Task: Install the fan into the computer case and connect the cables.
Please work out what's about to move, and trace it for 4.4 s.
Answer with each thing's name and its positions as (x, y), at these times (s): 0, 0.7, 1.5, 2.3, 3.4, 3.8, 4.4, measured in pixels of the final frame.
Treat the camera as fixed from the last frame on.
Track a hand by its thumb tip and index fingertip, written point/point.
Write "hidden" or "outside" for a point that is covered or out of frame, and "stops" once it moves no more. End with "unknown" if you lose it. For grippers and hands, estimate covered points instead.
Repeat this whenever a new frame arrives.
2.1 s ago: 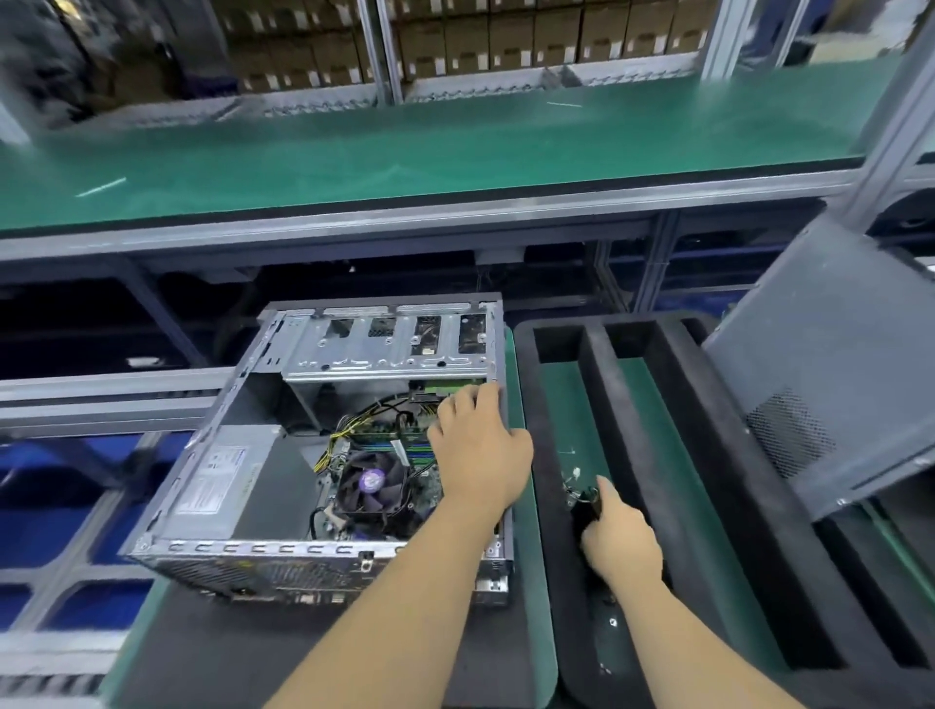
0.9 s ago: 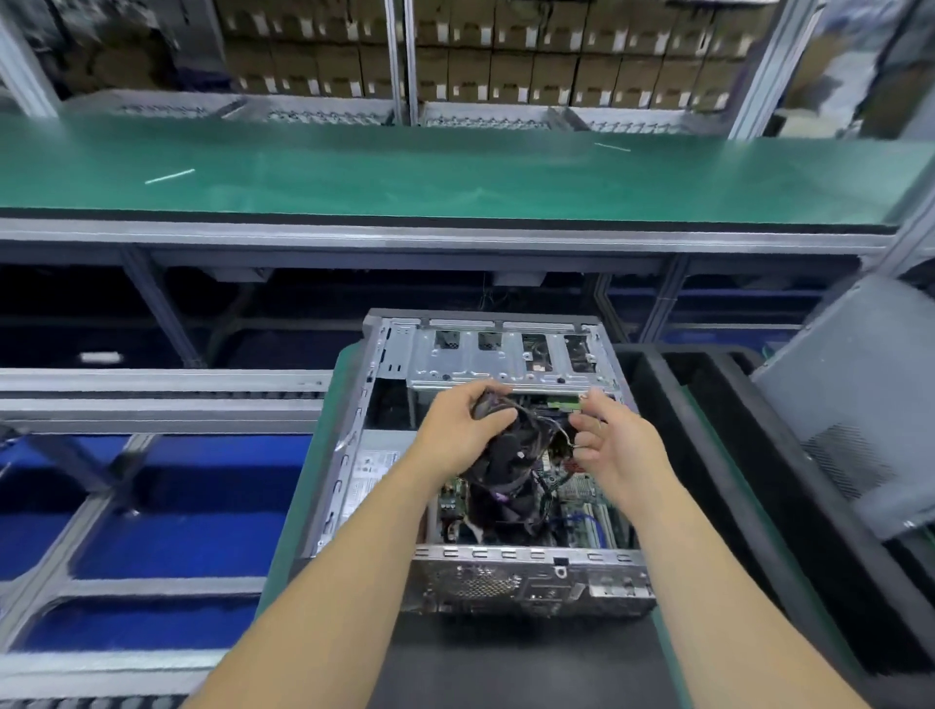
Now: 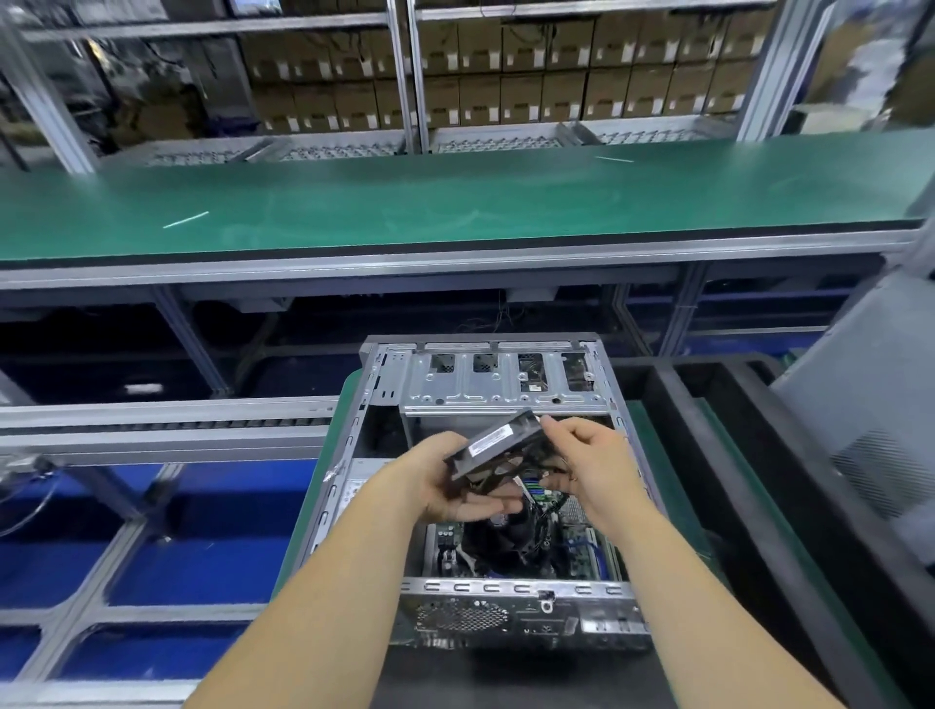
black case fan with cable: (497, 450) (482, 495) (517, 518) (511, 512) (495, 575) (497, 589) (494, 615)
left hand: (481, 459)/(509, 484) (510, 509)/(517, 479) (545, 515)/(550, 498) (524, 477)/(533, 483) (521, 559)/(499, 568) (534, 559)/(490, 577) (512, 585)/(487, 585)
right hand: (540, 426)/(532, 445) (576, 425)/(556, 429) (574, 438)/(594, 432) (571, 421)/(561, 433) (567, 573)/(573, 569) (577, 558)/(573, 566) (582, 588)/(558, 601)

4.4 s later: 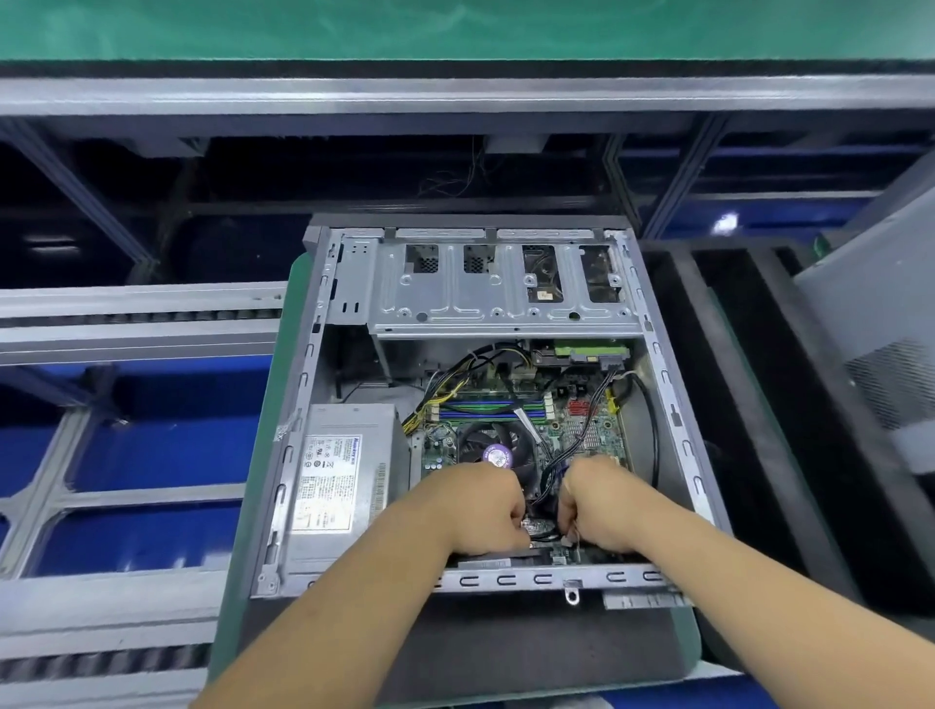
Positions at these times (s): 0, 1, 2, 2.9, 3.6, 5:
left hand: (515, 530)/(487, 533) (519, 523)/(487, 528) (524, 529)/(512, 537) (534, 533)/(542, 534) (532, 532)/(547, 534) (532, 529)/(550, 531)
right hand: (589, 524)/(561, 535) (589, 517)/(561, 534) (591, 505)/(575, 512) (577, 523)/(565, 530) (575, 544)/(557, 541) (578, 511)/(556, 523)

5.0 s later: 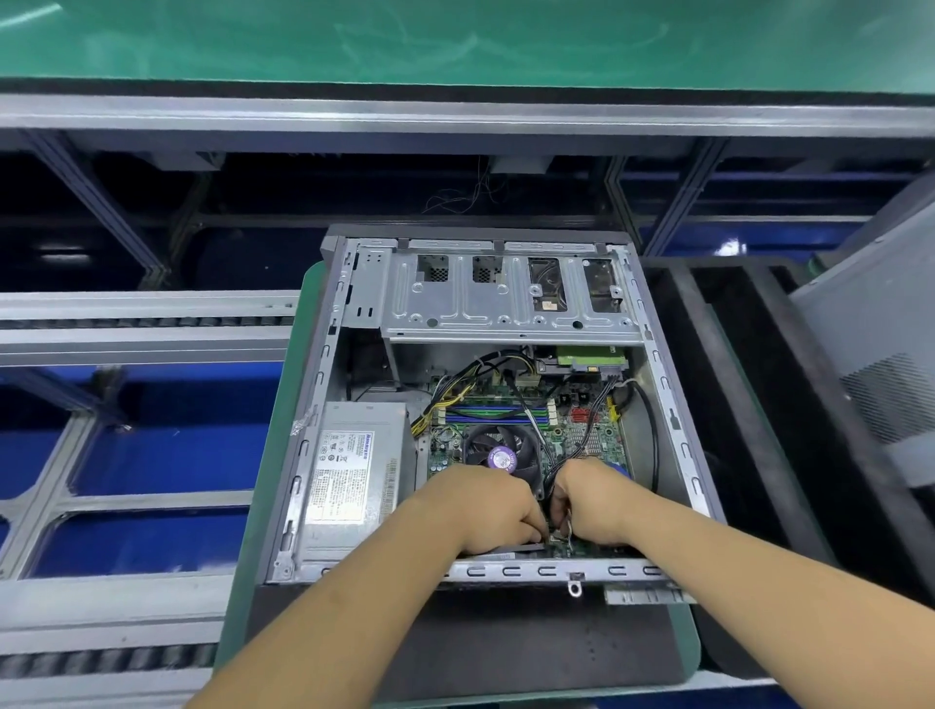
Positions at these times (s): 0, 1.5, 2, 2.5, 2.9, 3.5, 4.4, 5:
right hand: (581, 514)/(559, 526) (578, 516)/(581, 524) stops

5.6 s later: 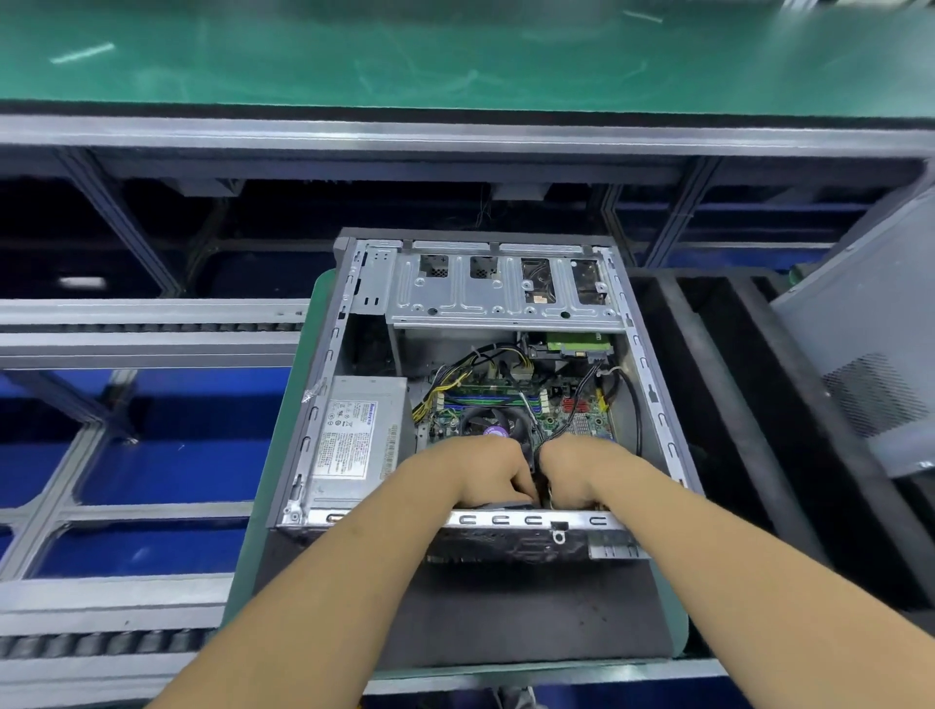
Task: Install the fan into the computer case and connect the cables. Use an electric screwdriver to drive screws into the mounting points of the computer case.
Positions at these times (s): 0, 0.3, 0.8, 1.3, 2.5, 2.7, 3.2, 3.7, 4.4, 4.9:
black case fan with cable: (497, 504) (495, 496) (512, 488) (480, 487) stops
open metal computer case: (482, 392) (477, 399) (473, 400) hidden (281, 684) stops
left hand: (528, 498)/(536, 511) (528, 473)/(492, 478) (566, 446)/(533, 468) (731, 332)/(682, 305) outside outside outside outside outside outside
right hand: (567, 493)/(569, 493) (581, 406)/(593, 426) (626, 384)/(628, 381) unknown

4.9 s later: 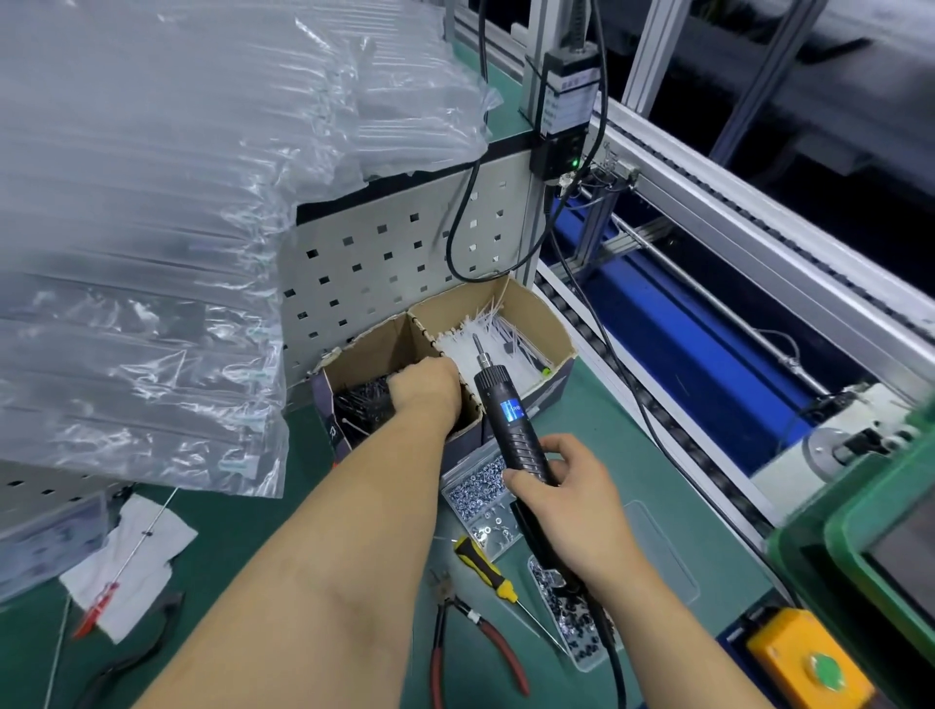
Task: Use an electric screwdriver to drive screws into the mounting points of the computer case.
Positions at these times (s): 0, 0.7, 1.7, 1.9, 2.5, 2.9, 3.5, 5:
black electric screwdriver: (526, 458) (544, 453) (557, 448) (556, 448) (694, 466) outside outside outside
bunch of small black screws: hidden hidden hidden (424, 347) (618, 381) outside outside outside
left hand: (431, 398)/(437, 383) (422, 402)/(431, 392) (438, 375)/(438, 383) (431, 351)/(430, 346) (622, 382)/(627, 382) outside outside outside
right hand: (506, 476)/(521, 455) (522, 467)/(538, 448) (531, 460)/(549, 443) (530, 456)/(548, 439) (664, 465)/(677, 446) outside outside outside

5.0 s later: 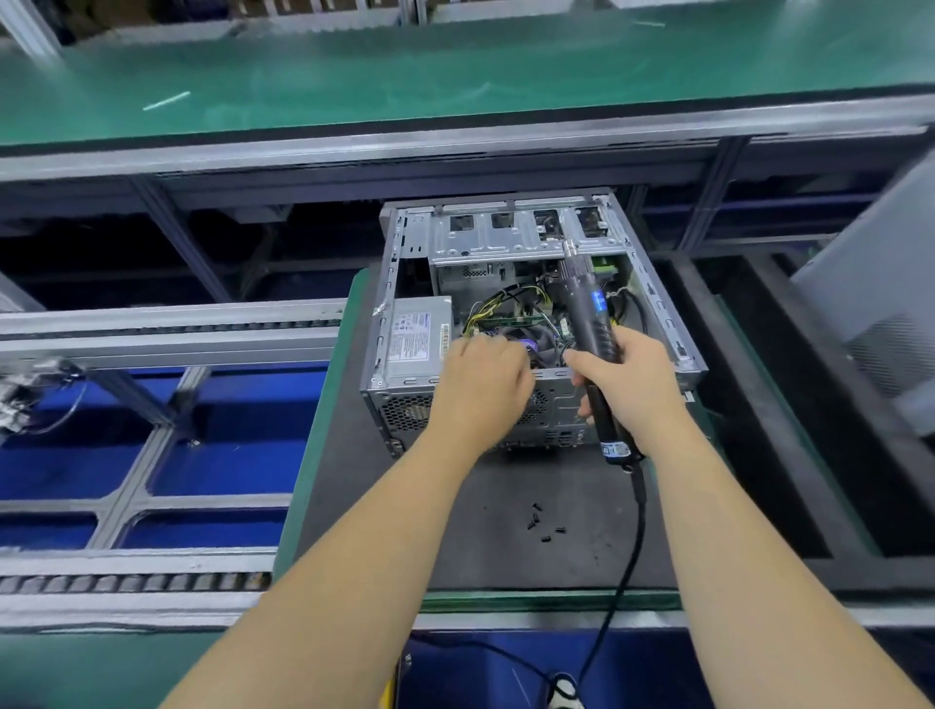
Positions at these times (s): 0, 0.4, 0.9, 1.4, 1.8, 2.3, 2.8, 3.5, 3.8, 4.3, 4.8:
black electric screwdriver: (600, 354) (613, 458) (613, 501) (597, 544) (588, 537) (585, 538) (592, 539) (593, 552) (589, 559) (590, 568) (620, 547)
single small black screw: (536, 507) (531, 519) (527, 515) (507, 428) (516, 418) (516, 422) (521, 423) (528, 431) (524, 417) (536, 414) (578, 389)
left hand: (514, 363)/(510, 372) (530, 502)/(535, 489) (515, 505)/(519, 512) (508, 431)/(518, 432) (516, 424)/(527, 425) (515, 426)/(528, 427) (522, 427)/(533, 429) (524, 432)/(535, 433) (524, 425)/(539, 425) (532, 417)/(549, 420) (547, 346)/(521, 355)
right hand: (566, 356)/(575, 357) (589, 476)/(603, 471) (587, 517)/(607, 519) (569, 563)/(583, 547) (562, 556)/(577, 545) (559, 556)/(575, 548) (565, 557)/(582, 553) (564, 569)/(583, 567) (556, 565)/(569, 562) (555, 558)/(557, 554) (585, 539)/(591, 544)

